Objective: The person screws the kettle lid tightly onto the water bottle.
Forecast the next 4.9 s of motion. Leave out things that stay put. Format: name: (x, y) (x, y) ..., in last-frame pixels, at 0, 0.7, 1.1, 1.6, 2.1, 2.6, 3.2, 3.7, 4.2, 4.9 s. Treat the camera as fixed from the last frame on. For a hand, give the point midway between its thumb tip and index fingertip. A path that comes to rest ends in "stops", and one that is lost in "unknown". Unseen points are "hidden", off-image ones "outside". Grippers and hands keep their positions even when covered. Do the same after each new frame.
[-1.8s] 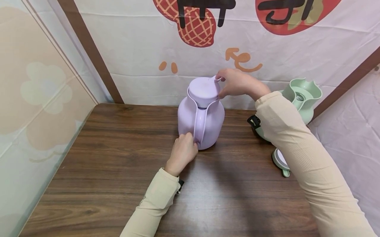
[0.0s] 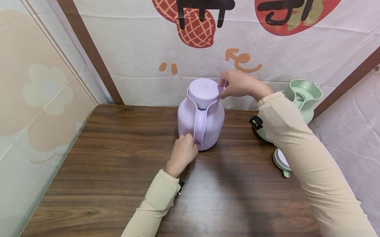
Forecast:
right hand: (213, 94) (213, 100) (216, 97) (214, 97) (205, 93) (202, 91) (207, 97) (211, 98) (208, 94) (203, 91)

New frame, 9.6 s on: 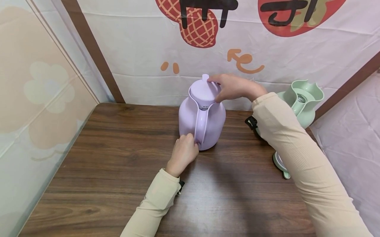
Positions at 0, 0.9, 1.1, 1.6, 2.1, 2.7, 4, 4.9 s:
right hand: (204, 90) (208, 95) (209, 95) (210, 95) (209, 91) (209, 93) (216, 95) (216, 94)

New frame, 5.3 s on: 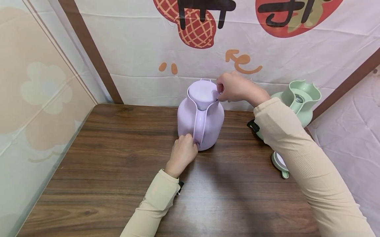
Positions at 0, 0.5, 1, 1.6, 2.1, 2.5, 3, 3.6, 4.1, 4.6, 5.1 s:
right hand: (214, 95) (214, 96) (214, 97) (213, 97) (212, 97) (210, 98) (209, 98) (208, 98) (206, 99) stops

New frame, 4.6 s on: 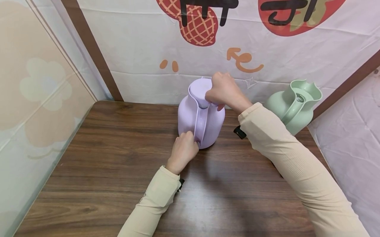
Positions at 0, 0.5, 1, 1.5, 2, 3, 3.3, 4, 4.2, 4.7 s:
right hand: (206, 97) (206, 96) (205, 96) (202, 96) (202, 96) (203, 97) (202, 97) (193, 100) stops

